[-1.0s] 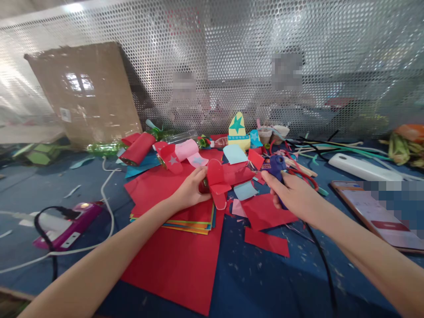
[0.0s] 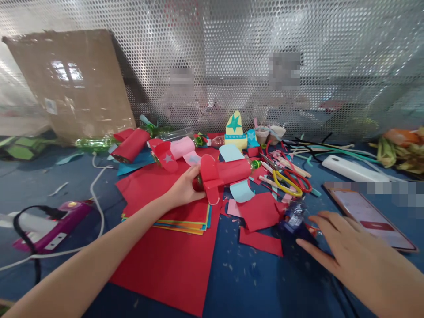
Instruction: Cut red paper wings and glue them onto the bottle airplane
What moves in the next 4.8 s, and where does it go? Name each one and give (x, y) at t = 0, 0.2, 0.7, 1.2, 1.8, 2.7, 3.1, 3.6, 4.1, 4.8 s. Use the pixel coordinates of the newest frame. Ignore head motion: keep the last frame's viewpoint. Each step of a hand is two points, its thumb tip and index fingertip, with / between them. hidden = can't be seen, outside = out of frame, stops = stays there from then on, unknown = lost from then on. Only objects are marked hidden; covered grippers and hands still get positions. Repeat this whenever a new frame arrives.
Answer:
red paper strip: (261, 241) (261, 241) (259, 221) (233, 168) (232, 170) (230, 170) (225, 171) (227, 170) (228, 170) (228, 166)
left hand: (209, 191)/(210, 173) (209, 190)/(210, 173) (210, 192)/(212, 173) (210, 193)/(212, 171) (211, 192)/(212, 169) (210, 192)/(211, 172) (208, 192)/(210, 170) (208, 191)/(210, 169) (207, 191)/(210, 170) (208, 189)/(208, 163)
right hand: (301, 234)/(303, 233) (275, 237)/(273, 235) (268, 212)/(257, 215) (241, 161)/(241, 161) (236, 164)/(235, 165) (235, 166)/(235, 165) (234, 174)/(220, 169) (237, 169)/(221, 164) (246, 166)/(232, 167) (276, 161)/(264, 162)

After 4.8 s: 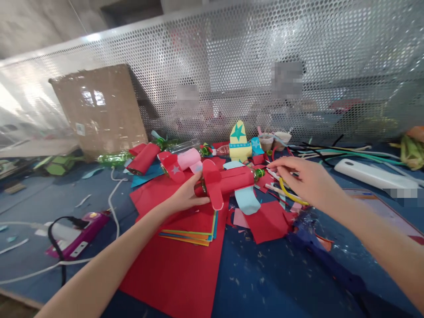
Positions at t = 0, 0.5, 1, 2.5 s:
red paper-covered bottle airplane: (229, 182) (234, 181) (236, 190) (242, 187)
red paper strip: (233, 176) (237, 175) (239, 185) (246, 180)
left hand: (213, 199)/(213, 173) (214, 199)/(214, 178) (216, 205)/(220, 184) (236, 181)/(237, 182)
right hand: (279, 169)/(267, 170) (271, 183)/(261, 166) (264, 179)/(261, 170) (264, 178)/(258, 173)

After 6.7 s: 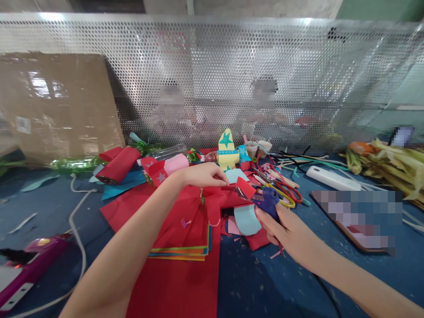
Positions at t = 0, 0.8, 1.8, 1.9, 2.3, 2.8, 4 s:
dark blue hot glue gun: (266, 201) (270, 200) (265, 198) (257, 199) (253, 198) (268, 200) (311, 260)
right hand: (256, 208)/(268, 224) (260, 208)/(269, 221) (255, 207)/(265, 222) (248, 208)/(253, 221) (245, 208)/(250, 219) (260, 207)/(268, 222) (320, 276)/(318, 255)

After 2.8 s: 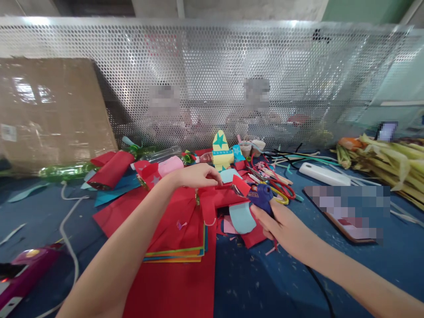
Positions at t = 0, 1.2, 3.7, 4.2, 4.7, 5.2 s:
red paper-covered bottle airplane: (223, 197) (226, 196) (225, 191) (225, 191) (215, 195) (213, 198)
dark blue hot glue gun: (261, 198) (305, 256) (313, 254) (303, 226) (300, 229) (300, 229)
yellow-handled scissors: (278, 194) (278, 194) (278, 194) (278, 194) (273, 190) (281, 175)
red-handled scissors: (283, 188) (283, 188) (283, 188) (283, 188) (279, 182) (277, 169)
left hand: (216, 184)/(221, 187) (220, 193)/(224, 193) (197, 216)/(203, 182) (206, 209)/(206, 187) (195, 216)/(195, 192) (188, 218)/(189, 202)
right hand: (253, 205)/(261, 220) (314, 270)/(311, 249) (333, 281)/(323, 246) (315, 242)/(310, 225) (278, 193)/(281, 191) (281, 180)/(282, 177)

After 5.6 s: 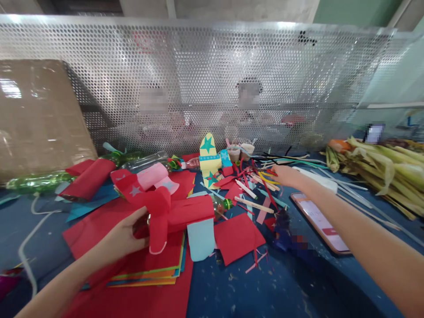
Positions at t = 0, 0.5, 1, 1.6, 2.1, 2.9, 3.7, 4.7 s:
red-handled scissors: (264, 181) (261, 177) (247, 167) stops
cream marker pen: hidden hidden hidden hidden hidden (232, 222) (229, 224) (249, 150)
right hand: (268, 178)/(268, 174) (264, 175)/(264, 170) (246, 170)/(246, 166) (254, 171)/(255, 169) (249, 179)/(249, 174) (237, 181)/(248, 198) (228, 191)/(237, 206) (254, 147)/(258, 149)

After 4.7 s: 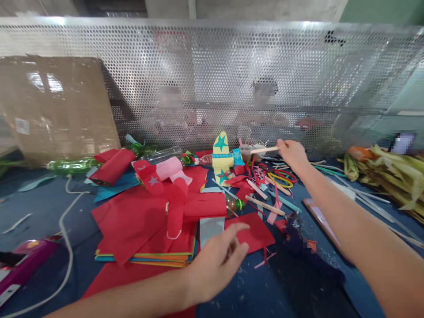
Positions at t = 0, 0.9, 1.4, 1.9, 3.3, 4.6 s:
light blue marker pen: (290, 206) (290, 206) (290, 206) (290, 206) (251, 212) (243, 222)
left hand: (246, 244)/(250, 231) (251, 261)/(256, 266) (249, 260)/(255, 267) (249, 257)/(253, 267) (252, 235)/(252, 227) (247, 235)/(242, 255)
right hand: (269, 147)/(272, 150) (230, 175)/(230, 173) (229, 172)/(229, 170) (258, 183)/(258, 182) (247, 191)/(252, 194) (243, 199)/(242, 205)

